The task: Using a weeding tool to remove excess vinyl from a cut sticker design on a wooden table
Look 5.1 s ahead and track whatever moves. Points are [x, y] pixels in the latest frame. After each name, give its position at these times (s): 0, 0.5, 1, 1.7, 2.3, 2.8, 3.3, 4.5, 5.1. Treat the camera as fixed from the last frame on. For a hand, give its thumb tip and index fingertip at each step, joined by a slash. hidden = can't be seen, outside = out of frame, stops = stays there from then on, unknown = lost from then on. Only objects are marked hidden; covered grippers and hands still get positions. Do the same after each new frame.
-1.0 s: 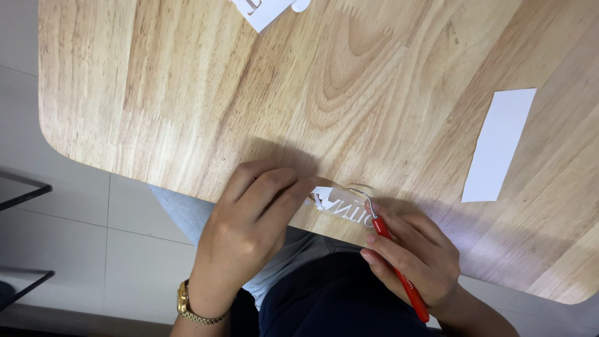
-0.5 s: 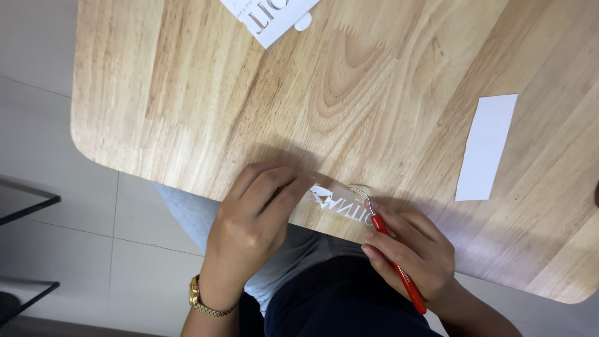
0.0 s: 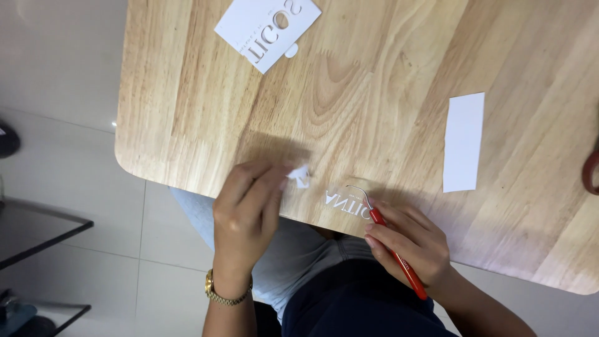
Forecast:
red-handled weeding tool: [394, 250] [408, 269] [405, 278] [447, 303] outside outside [521, 336] [435, 243] [411, 245]
clear sticker strip with white ANTIGOS lettering: [358, 208] [367, 227] [373, 243] [385, 259] outside outside [387, 286] [330, 205] [330, 209]
white excess vinyl strip with letter cutouts: [295, 175] [256, 127] [230, 50] [254, 32] stops
left hand: [277, 177]/[285, 168] [266, 121]/[276, 107] [216, 35]/[239, 9] [363, 314]/[384, 237] outside/[365, 313] outside [319, 282]/[333, 289] [320, 230]/[333, 218] [354, 226]/[362, 206]
right hand: [367, 233]/[367, 227] [385, 249]/[381, 246] [380, 257]/[384, 258] [436, 313]/[424, 266] [441, 320]/outside outside [454, 298]/outside [409, 218]/[419, 215] [398, 234]/[401, 225]

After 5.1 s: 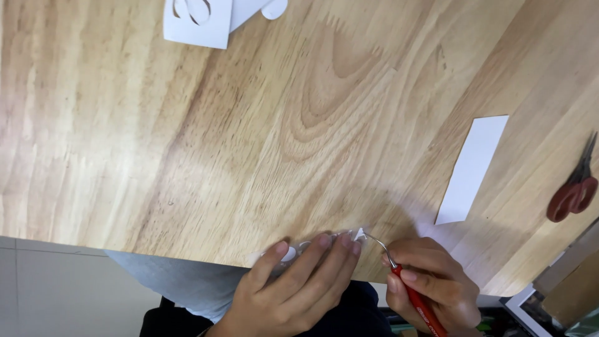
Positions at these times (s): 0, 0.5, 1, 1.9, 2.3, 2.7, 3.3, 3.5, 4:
red-handled weeding tool: [415, 296] [408, 290] [400, 291] [416, 283] [413, 287] [415, 325] outside stops
clear sticker strip with white ANTIGOS lettering: [314, 246] [313, 243] [311, 243] [310, 241] [310, 243] [314, 260] [310, 270] [308, 265] [309, 261]
left hand: [347, 272]/[357, 245] [352, 270]/[357, 237] [351, 264]/[361, 236] [346, 270]/[360, 238] [347, 267]/[359, 240] [353, 305]/[360, 264] [349, 303]/[365, 278] [346, 299]/[366, 275] [349, 295]/[367, 266]
right hand: [393, 275]/[404, 271] [389, 275]/[402, 272] [380, 278]/[395, 276] [398, 270]/[408, 263] [391, 272]/[404, 268] [384, 293]/[398, 298] [387, 303]/[398, 320] [383, 300]/[396, 316] [390, 295]/[401, 314]

